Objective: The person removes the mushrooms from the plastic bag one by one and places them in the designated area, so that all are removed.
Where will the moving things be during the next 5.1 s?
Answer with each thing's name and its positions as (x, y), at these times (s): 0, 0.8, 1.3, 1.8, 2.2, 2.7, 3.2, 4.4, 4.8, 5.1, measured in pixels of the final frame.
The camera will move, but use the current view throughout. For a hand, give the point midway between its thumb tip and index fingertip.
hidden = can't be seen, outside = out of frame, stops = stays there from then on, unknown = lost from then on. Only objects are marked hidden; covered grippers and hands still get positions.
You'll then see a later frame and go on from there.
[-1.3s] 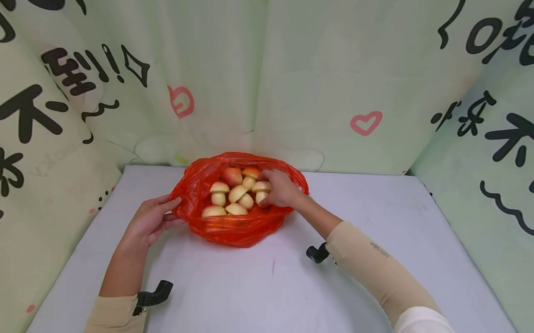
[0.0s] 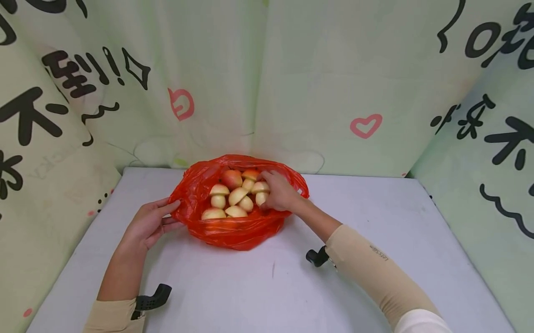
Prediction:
cream toy mushroom: (260, 192) (270, 183) (283, 178) (299, 173) (311, 170) (323, 175) (325, 185) (323, 193) stops
right hand: (265, 193) (273, 184) (286, 179) (302, 173) (315, 171) (326, 175) (327, 184) (326, 191) stops

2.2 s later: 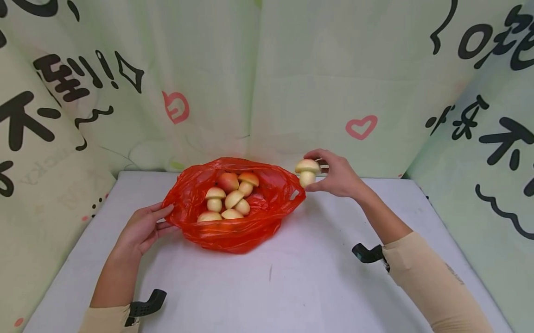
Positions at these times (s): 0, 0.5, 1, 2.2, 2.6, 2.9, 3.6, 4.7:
cream toy mushroom: (307, 172) (319, 177) (321, 187) (319, 195) stops
right hand: (311, 173) (323, 177) (323, 185) (323, 193) (323, 193) (324, 193) (326, 189) (311, 168)

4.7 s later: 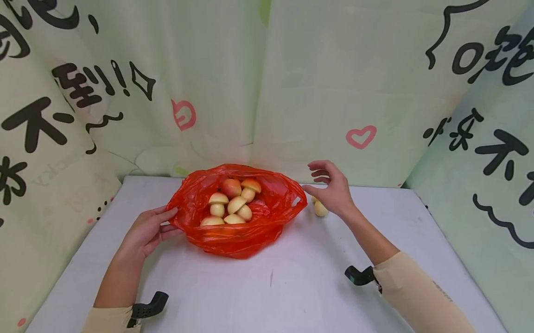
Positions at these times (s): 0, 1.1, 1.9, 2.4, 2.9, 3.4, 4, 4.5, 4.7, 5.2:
right hand: (312, 175) (266, 192) (247, 212) (243, 218) (239, 223) (239, 225) (238, 224) (239, 225) (241, 225) (245, 218)

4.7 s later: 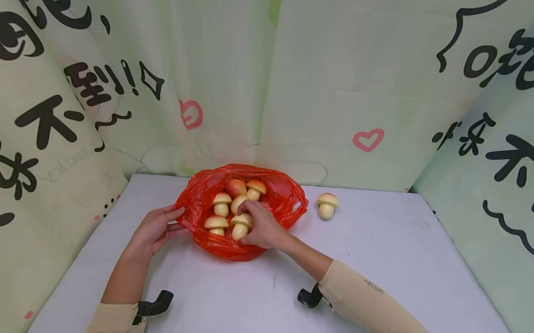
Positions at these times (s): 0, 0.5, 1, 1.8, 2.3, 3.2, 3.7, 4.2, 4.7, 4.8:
cream toy mushroom: (241, 227) (245, 220) (248, 216) (256, 207) (265, 203) (291, 200) (313, 199) (327, 199) (340, 196) (341, 196)
right hand: (245, 225) (250, 219) (253, 215) (262, 205) (270, 202) (296, 198) (318, 198) (332, 197) (343, 196) (345, 196)

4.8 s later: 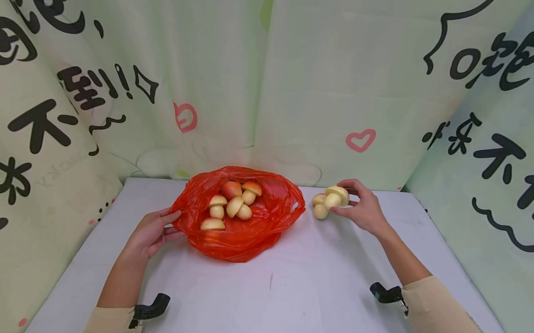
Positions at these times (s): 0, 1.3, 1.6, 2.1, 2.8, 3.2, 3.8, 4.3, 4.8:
cream toy mushroom: (335, 196) (345, 208) (342, 209) (339, 210) stops
right hand: (339, 196) (348, 205) (346, 206) (343, 206) stops

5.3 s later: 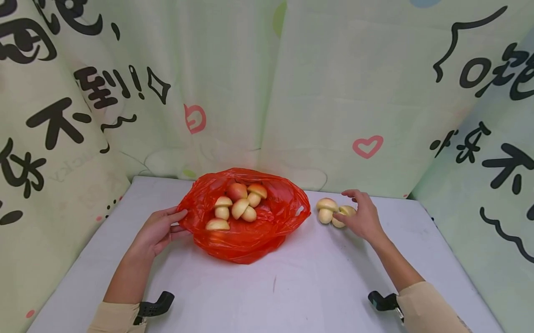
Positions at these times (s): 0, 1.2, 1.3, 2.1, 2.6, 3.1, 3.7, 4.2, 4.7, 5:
right hand: (344, 203) (314, 191) (309, 190) (269, 198) (252, 201) (239, 209) (227, 221) (225, 228) stops

